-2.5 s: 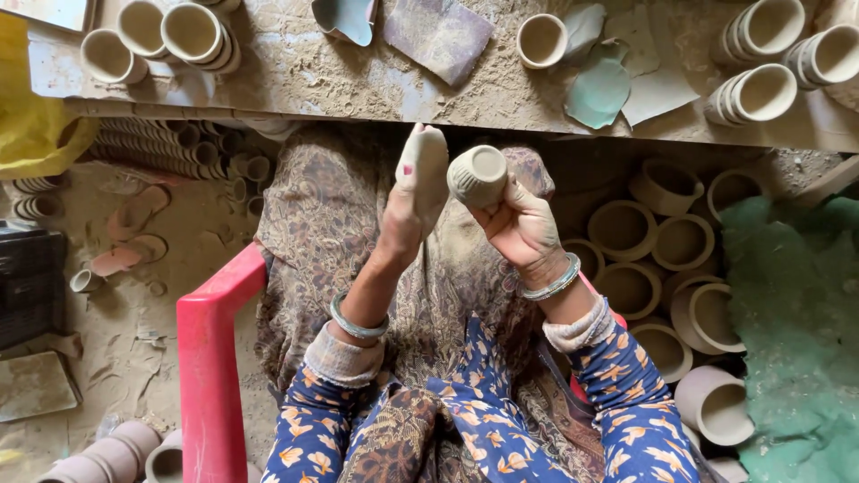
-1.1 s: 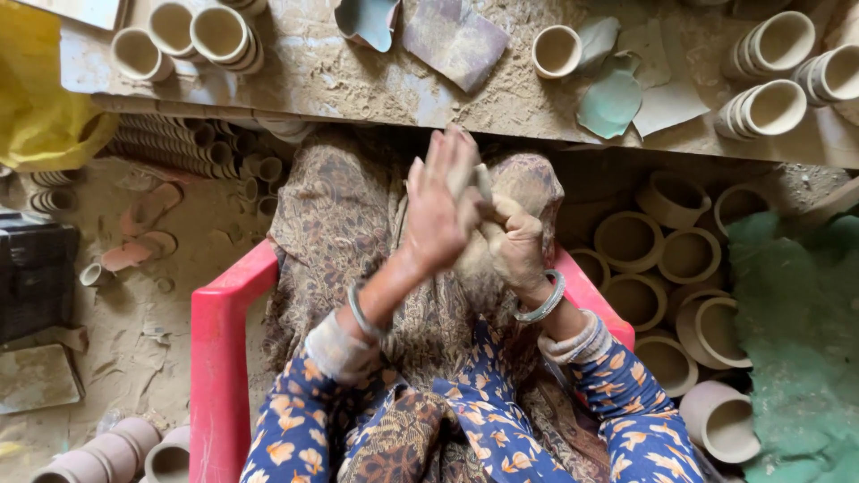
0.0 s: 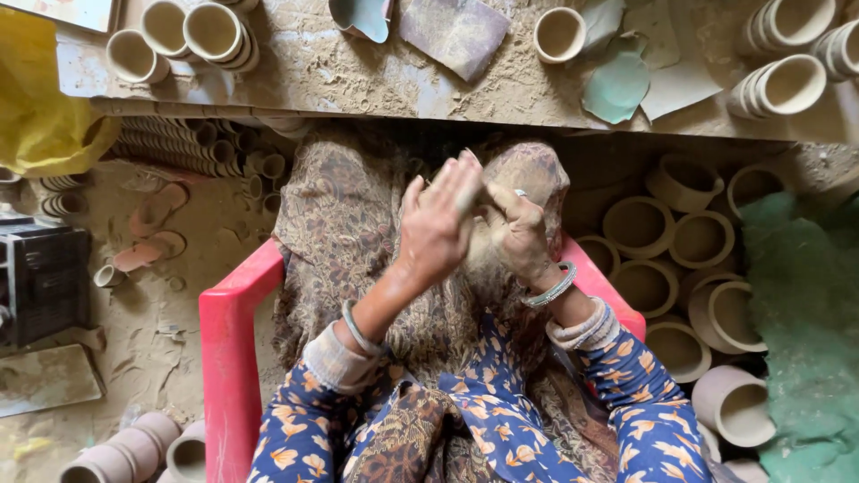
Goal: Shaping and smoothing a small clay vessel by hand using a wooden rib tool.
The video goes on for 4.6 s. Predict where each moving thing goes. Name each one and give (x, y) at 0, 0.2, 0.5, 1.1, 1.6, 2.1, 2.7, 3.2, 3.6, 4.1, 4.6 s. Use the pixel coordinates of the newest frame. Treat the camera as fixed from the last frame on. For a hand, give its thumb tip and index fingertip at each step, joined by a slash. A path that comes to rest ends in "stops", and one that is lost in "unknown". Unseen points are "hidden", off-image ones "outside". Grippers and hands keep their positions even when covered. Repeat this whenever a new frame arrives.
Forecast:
small ribbed clay cup: (483, 195) (479, 195) (473, 196) (461, 198) (482, 205) hidden hidden (488, 189) (486, 186) (484, 181) hidden
flat dusty sanding pad: (467, 188) (471, 174) (467, 179) (441, 178) (467, 175) hidden hidden (448, 185) (456, 181) (464, 176) hidden
left hand: (472, 210)/(479, 172) (474, 208)/(481, 194) (458, 206)/(467, 175) (424, 165)/(467, 158) (476, 172)/(498, 161) (482, 300)/(502, 292) (512, 246)/(510, 213) (506, 198)/(508, 171) (504, 287)/(525, 270) (485, 168)/(497, 157) (488, 299)/(512, 289)
right hand: (485, 202)/(475, 182) (482, 203)/(472, 181) (479, 204)/(472, 177) (488, 186)/(476, 170) (473, 204)/(491, 190) (481, 212)/(472, 200) (492, 220)/(488, 190) (491, 187)/(489, 184) (306, 331)/(284, 320) (479, 189)/(486, 185) (298, 337)/(263, 329)

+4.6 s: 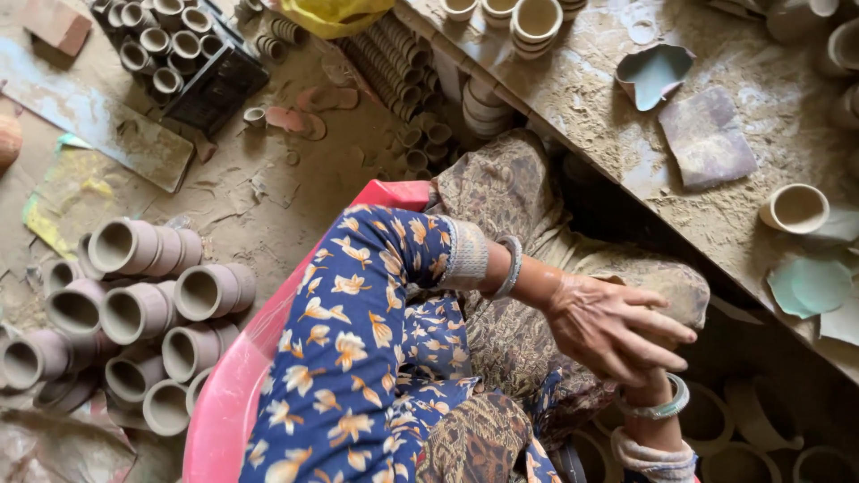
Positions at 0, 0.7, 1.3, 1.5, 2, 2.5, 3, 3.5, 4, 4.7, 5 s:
small ribbed clay cup: hidden hidden hidden hidden (635, 292) (636, 302) (647, 302) (659, 302) (673, 301) (680, 312) (709, 311)
flat dusty sanding pad: hidden hidden hidden hidden (667, 253) (672, 287) (635, 279) (642, 286) (626, 203) (642, 262) (677, 300)
left hand: (598, 378)/(633, 388) (641, 230)/(650, 230) (663, 266)/(666, 258) (645, 347)/(680, 334) (684, 296)/(706, 283) (681, 306)/(715, 296) (678, 379)/(719, 373) (737, 330)/(767, 334) (638, 206)/(640, 214) (659, 334)/(693, 315) (690, 286)/(695, 315)
right hand: (417, 283)/(399, 256) (413, 288)/(394, 254) (642, 293)/(645, 290) (656, 340)/(651, 338) (645, 285)/(644, 282) (641, 287)/(629, 282) (663, 309)/(650, 276) (639, 292)/(627, 283) (722, 301)/(663, 280) (723, 306)/(686, 288) (740, 322)/(728, 288)

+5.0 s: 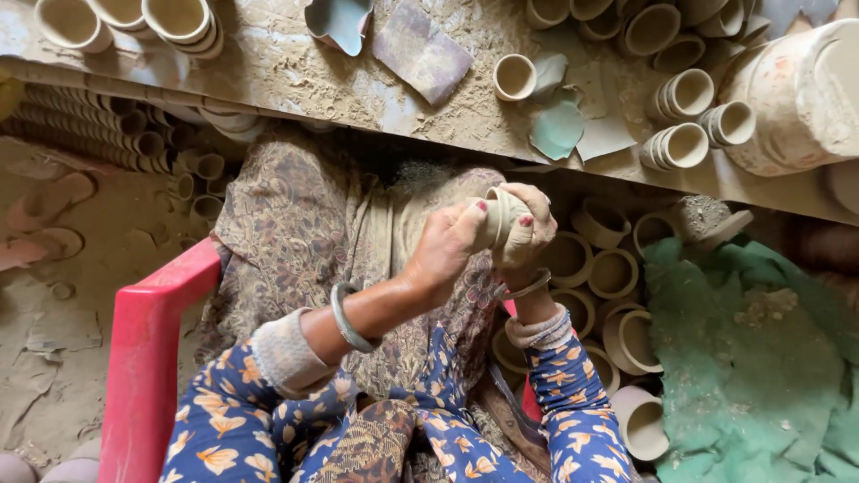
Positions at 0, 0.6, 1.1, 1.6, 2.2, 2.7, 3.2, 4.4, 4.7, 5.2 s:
small ribbed clay cup: (503, 220) (495, 238) (496, 227) (490, 216) (492, 230) (484, 229) (482, 241) (497, 220) (476, 214) (494, 199)
flat dusty sanding pad: (481, 223) (471, 261) (477, 253) (462, 216) (484, 254) (476, 260) (473, 267) (469, 222) (455, 232) (473, 217)
left hand: (481, 206)/(500, 225) (497, 275)/(503, 253) (473, 270)/(495, 256) (483, 225)/(496, 212) (497, 264)/(513, 236) (486, 266)/(496, 261) (489, 271)/(494, 252) (489, 231)/(500, 231) (479, 249)/(488, 230) (489, 229)/(490, 231)
right hand: (523, 218)/(507, 190) (522, 212)/(487, 208) (508, 212)/(479, 213) (502, 205)/(480, 201) (502, 215)/(476, 212) (496, 209)/(476, 215) (488, 230)/(472, 217) (502, 208)/(482, 197) (497, 194)/(467, 206) (503, 196)/(479, 194)

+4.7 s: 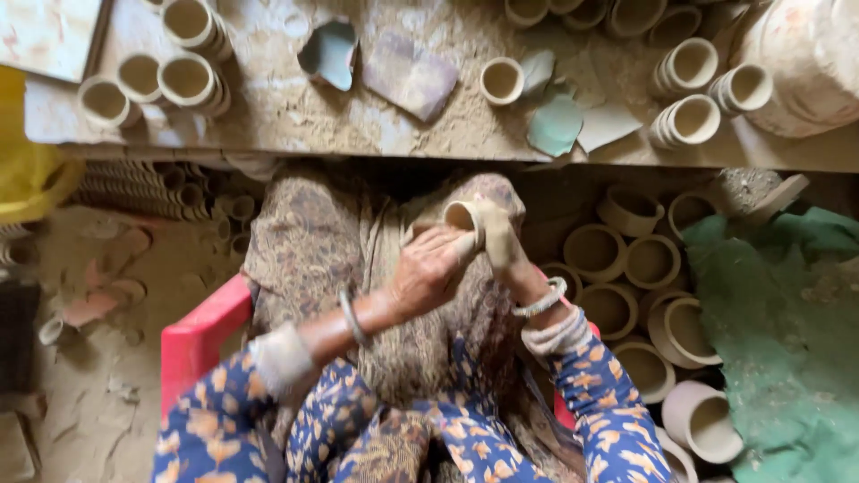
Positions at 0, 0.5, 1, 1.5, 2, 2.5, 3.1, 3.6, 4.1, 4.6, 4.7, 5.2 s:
small ribbed clay cup: (467, 221) (477, 205) (498, 226) (501, 232) (470, 247) (492, 226) (484, 199) (463, 162) (411, 140) (446, 141) (421, 171) (493, 207)
flat dusty sanding pad: (443, 241) (462, 225) (388, 183) (438, 217) (443, 201) (441, 226) (448, 216) (449, 182) (392, 132) (360, 147) (401, 148) (364, 192)
left hand: (468, 255)/(474, 235) (478, 234)/(480, 236) (410, 200)/(420, 166) (469, 274)/(509, 251) (455, 193)/(460, 166) (485, 267)/(502, 238) (482, 229)/(491, 215) (463, 198)/(470, 166) (328, 99)/(327, 80) (362, 131)/(379, 114) (387, 141)/(408, 121) (340, 179)/(364, 160)
right hand: (484, 199)/(458, 215) (484, 200)/(465, 202) (518, 198)/(469, 234) (497, 213)/(453, 214) (474, 244)/(464, 246) (509, 210)/(474, 209) (510, 185)/(474, 191) (474, 158)/(456, 156) (413, 141)/(426, 111) (434, 169)/(446, 125) (423, 190)/(433, 142) (518, 175)/(468, 181)

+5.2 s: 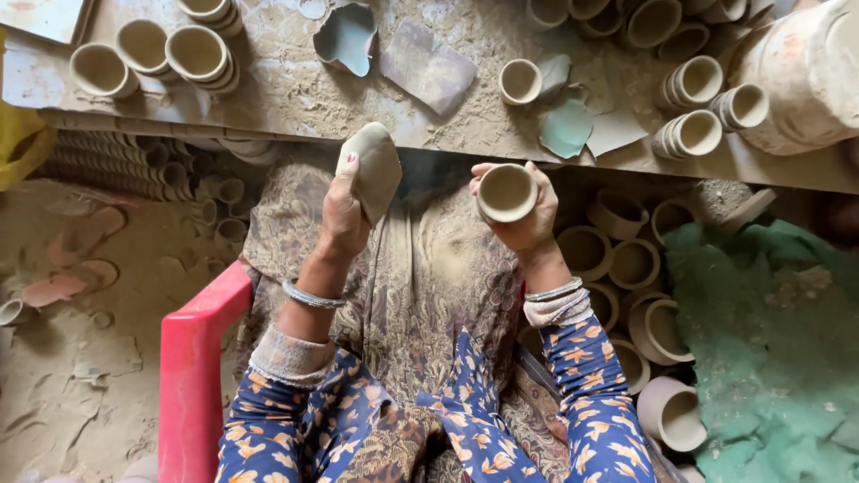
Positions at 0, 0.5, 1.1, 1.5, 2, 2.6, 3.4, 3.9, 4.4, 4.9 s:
small ribbed clay cup: (506, 193) (505, 183) (482, 190) (500, 204) (461, 189) (448, 194) (459, 184) (461, 187) (453, 189) (453, 187)
flat dusty sanding pad: (372, 170) (412, 190) (423, 199) (428, 195) (421, 201) (413, 201) (403, 192) (409, 196) (414, 176) (409, 174)
left hand: (349, 155)/(373, 137) (393, 176)/(411, 162) (408, 189)/(431, 172) (438, 209)/(436, 163) (424, 200)/(431, 171) (406, 193)/(424, 165) (452, 213)/(441, 169) (452, 207)/(448, 168) (402, 182)/(425, 151) (449, 191)/(446, 148)
right hand: (534, 161)/(482, 165) (537, 158)/(487, 156) (519, 188)/(482, 156) (521, 167)/(470, 190) (489, 189)/(475, 180) (458, 218)/(451, 193) (458, 205)/(452, 193) (465, 201)/(457, 192) (464, 214)/(458, 196) (457, 211)/(449, 198)

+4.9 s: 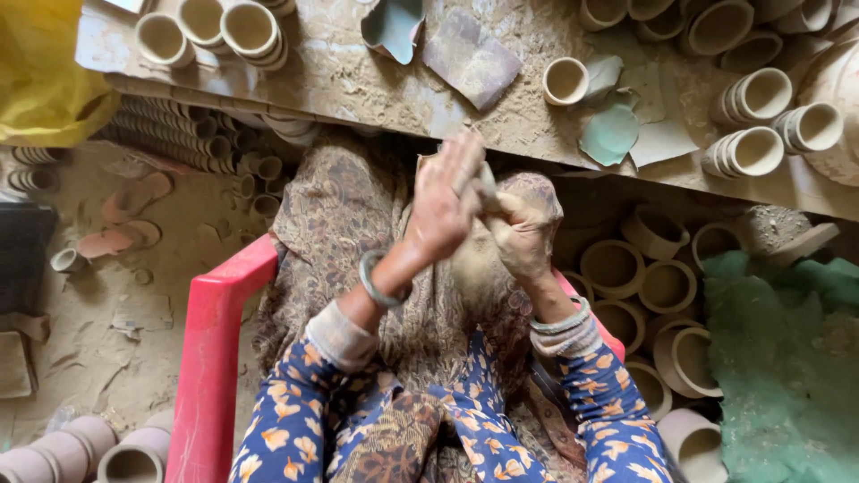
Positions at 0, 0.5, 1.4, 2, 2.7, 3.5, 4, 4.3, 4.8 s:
small ribbed clay cup: (483, 186) (480, 168) (199, 19) (210, 38) stops
flat dusty sanding pad: (440, 169) (257, 116) (181, 135) (191, 135) (191, 143) (404, 163) (469, 196) (468, 222) (440, 226)
small clay cup: hidden hidden outside outside outside (516, 201) (531, 259) (480, 222) (479, 221)
left hand: (478, 190)/(480, 147) (244, 104)/(264, 77) (143, 126)/(170, 105) (144, 124)/(178, 104) (147, 129)/(177, 108) (397, 174)/(412, 139) (498, 284)/(546, 224) (494, 246)/(518, 210) (495, 248)/(512, 217)
right hand: (484, 212)/(478, 198) (492, 194)/(490, 182) (256, 78)/(229, 32) outside outside (548, 168)/(513, 174) (511, 255)/(528, 184) (452, 203)/(455, 198) (470, 203)/(465, 201)

